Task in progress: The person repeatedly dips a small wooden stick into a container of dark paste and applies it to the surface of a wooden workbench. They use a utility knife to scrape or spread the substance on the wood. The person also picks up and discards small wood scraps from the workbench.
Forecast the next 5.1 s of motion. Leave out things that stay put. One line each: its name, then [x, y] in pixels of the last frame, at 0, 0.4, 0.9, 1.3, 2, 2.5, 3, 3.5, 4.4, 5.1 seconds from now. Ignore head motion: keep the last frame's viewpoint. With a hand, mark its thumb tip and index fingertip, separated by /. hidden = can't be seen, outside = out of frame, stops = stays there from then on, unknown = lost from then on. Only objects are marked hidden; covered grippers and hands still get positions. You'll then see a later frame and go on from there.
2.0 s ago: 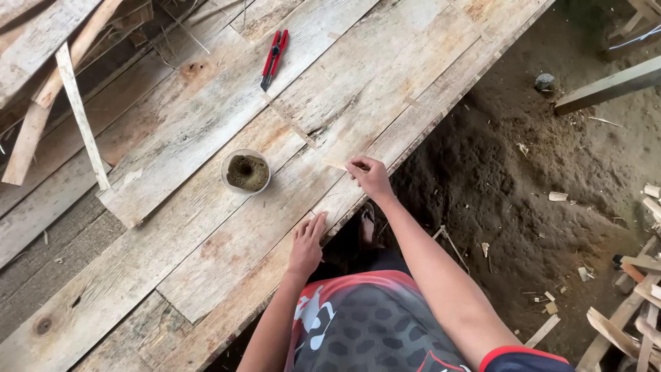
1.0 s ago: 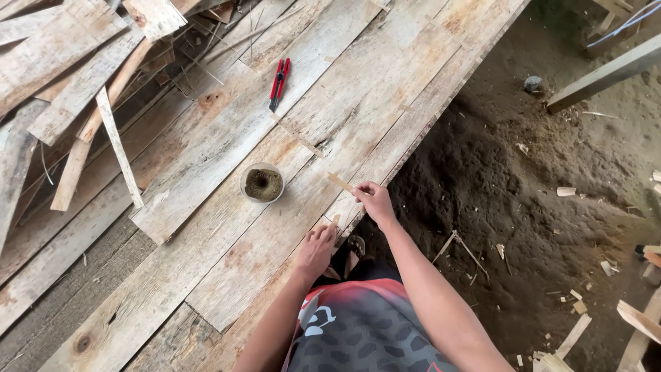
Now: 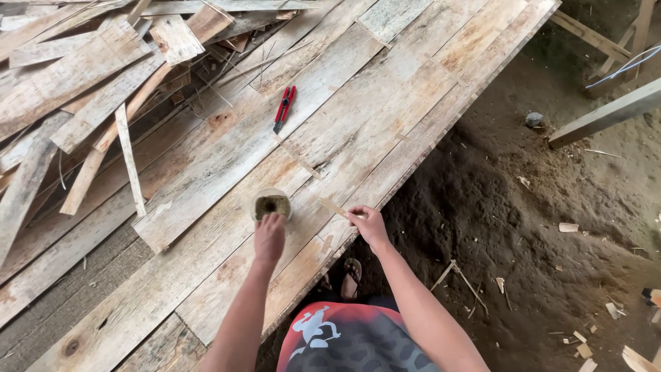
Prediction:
clear plastic cup with dark contents: [271, 206] [276, 213] [269, 213] [272, 213] [271, 213] [247, 210] stops
roll of brown paper tape: [346, 213] [310, 218] [297, 218] [297, 220] [313, 220] [333, 235] [333, 238] [333, 239] hidden hidden
left hand: [281, 227]/[286, 225] [289, 242]/[289, 230] [293, 244]/[286, 209] [288, 242]/[283, 209] [276, 243]/[284, 212] [293, 250]/[299, 233] [311, 267]/[318, 252] [316, 261]/[321, 247] [322, 260]/[328, 241] [327, 261]/[332, 239]
right hand: [346, 215]/[348, 213] [308, 219]/[309, 218] [295, 218]/[296, 218] [295, 219]/[296, 219] [314, 221]/[315, 219] [331, 236]/[333, 236] [329, 240]/[334, 239] stops

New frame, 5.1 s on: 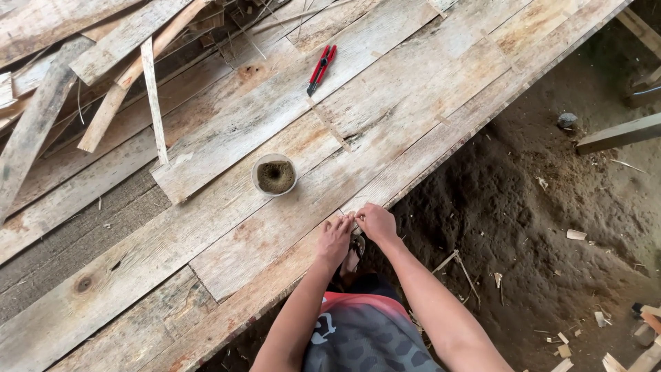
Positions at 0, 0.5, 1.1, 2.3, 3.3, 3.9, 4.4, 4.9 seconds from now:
roll of brown paper tape: hidden hidden [379, 203] [342, 203] [328, 199] [333, 200] stops
left hand: [346, 238]/[354, 216] [346, 238]/[351, 219] [336, 239]/[347, 221] [332, 204]/[325, 188] [325, 201]/[315, 175] [316, 196]/[309, 176] [325, 205]/[321, 179] [325, 204]/[324, 179]
right hand: [356, 219]/[355, 221] [353, 224]/[355, 225] [373, 202]/[379, 195] [337, 202]/[338, 199] [321, 202]/[321, 199] [327, 205]/[329, 202] stops

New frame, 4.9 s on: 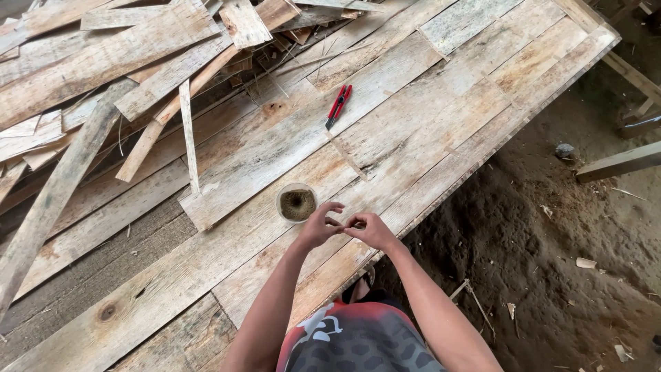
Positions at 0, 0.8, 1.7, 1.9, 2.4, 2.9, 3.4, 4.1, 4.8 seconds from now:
roll of brown paper tape: [355, 224] [348, 217] [345, 186] stops
torn strip of brown paper tape: hidden hidden [309, 203] [309, 204] [308, 207] [303, 206] [301, 208] stops
left hand: [344, 230]/[342, 205] [334, 218]/[329, 194] [306, 198]/[302, 189] [300, 194]/[303, 190] [300, 195]/[305, 190] [294, 194]/[299, 191] [290, 193]/[295, 190] [307, 227]/[306, 206] [304, 230]/[301, 205]
right hand: [343, 233]/[345, 230] [339, 221]/[338, 220] [346, 183]/[350, 183] [343, 186]/[350, 178] [314, 207]/[313, 203] [309, 206]/[308, 201] [308, 209]/[310, 206] [305, 204]/[308, 203] [303, 207]/[309, 203]

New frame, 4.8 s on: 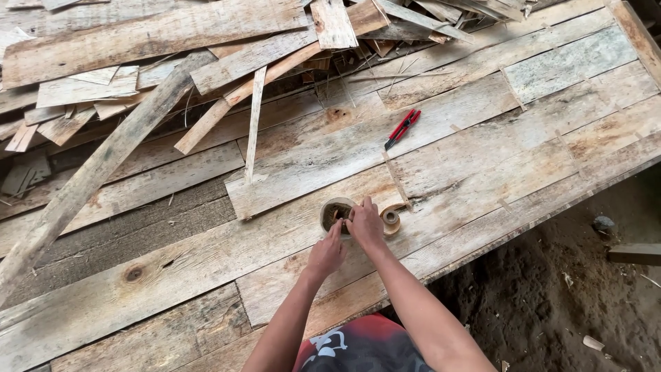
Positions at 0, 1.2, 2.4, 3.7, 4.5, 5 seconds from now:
clear plastic cup with dark contents: [337, 215] [339, 216] [331, 207] [328, 201] stops
roll of brown paper tape: [390, 220] [390, 220] [390, 220] [378, 200] stops
torn strip of brown paper tape: [341, 219] [344, 221] [380, 210] [403, 252] [388, 256] [387, 259]
left hand: [342, 247]/[344, 221] [333, 242]/[343, 221] [329, 233]/[332, 211] [387, 224]/[388, 218] [379, 248]/[380, 239] [380, 249]/[380, 240]
right hand: [345, 222]/[354, 221] [350, 220]/[351, 221] [391, 223]/[394, 219] [413, 267]/[411, 267] [396, 271]/[396, 274] [392, 273]/[393, 276]

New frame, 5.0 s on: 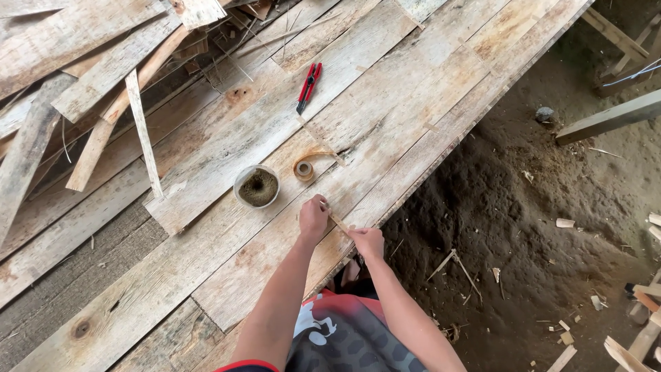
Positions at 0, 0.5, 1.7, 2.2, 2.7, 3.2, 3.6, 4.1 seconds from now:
left hand: [329, 214]/[326, 205] [331, 216]/[325, 211] [321, 235]/[332, 215] [319, 234]/[332, 213] [319, 237]/[333, 217] [324, 236]/[338, 218] [330, 237]/[341, 216] [332, 211]/[342, 210]
right hand: [345, 232]/[349, 234] [347, 233]/[350, 235] [344, 230]/[336, 213] [345, 242]/[339, 226] [339, 239]/[336, 219] [341, 245]/[339, 228] [342, 244]/[337, 221] [341, 206]/[340, 207]

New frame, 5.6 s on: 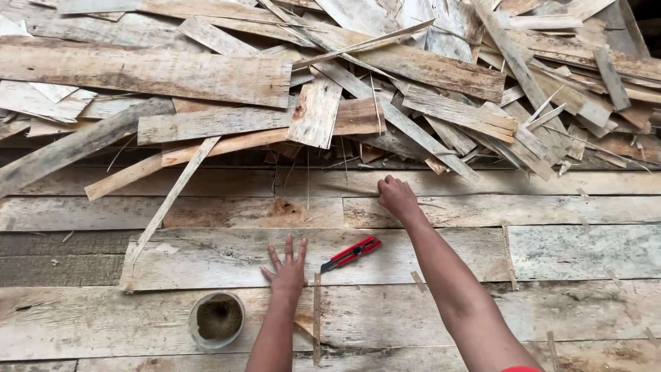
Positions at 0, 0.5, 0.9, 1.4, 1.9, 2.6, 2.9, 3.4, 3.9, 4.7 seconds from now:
long thin wood stick: [352, 189] [367, 168] hidden hidden hidden hidden hidden hidden hidden hidden
short narrow wood sliver: hidden [344, 162] [346, 161] [453, 88] hidden hidden hidden hidden hidden hidden
thin curved wood splinters: [308, 181] [308, 181] [308, 181] [308, 181] [308, 183] [278, 203] [292, 173] [397, 135] [398, 142] [398, 142]
left hand: [304, 284]/[303, 242] [306, 284]/[305, 243] [280, 280]/[306, 239] [306, 284]/[305, 243] [283, 279]/[307, 242] [285, 281]/[304, 242] [285, 279]/[304, 241] [282, 282]/[307, 242] [281, 284]/[307, 242] [309, 287]/[307, 243]
right hand: [382, 196]/[382, 194] [372, 186]/[372, 181] [353, 178]/[355, 177] [418, 132]/[443, 113] [301, 179]/[318, 165] [288, 183]/[290, 186] [295, 183]/[297, 182] [403, 131]/[418, 116] [325, 181]/[337, 167] [365, 226]/[367, 219]

